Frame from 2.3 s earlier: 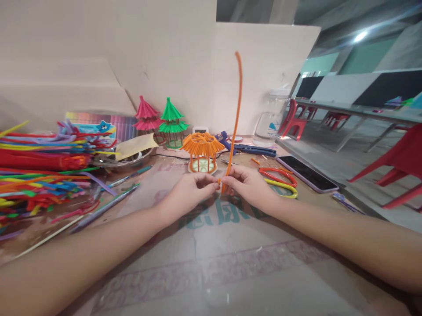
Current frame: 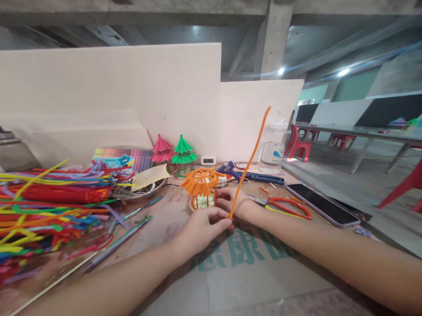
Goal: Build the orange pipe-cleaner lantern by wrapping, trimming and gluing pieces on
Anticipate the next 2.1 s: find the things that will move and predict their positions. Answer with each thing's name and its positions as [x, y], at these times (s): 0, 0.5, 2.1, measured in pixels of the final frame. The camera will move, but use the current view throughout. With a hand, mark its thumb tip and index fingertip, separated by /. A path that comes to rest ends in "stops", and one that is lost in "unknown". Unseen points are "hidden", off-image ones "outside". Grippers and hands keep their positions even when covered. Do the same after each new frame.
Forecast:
long orange pipe cleaner: [251, 161] [234, 163] [238, 157]
orange pipe-cleaner lantern: [202, 188] [206, 179] [208, 180]
right hand: [216, 203]/[215, 204] [220, 191]/[217, 188] [228, 209]/[231, 211]

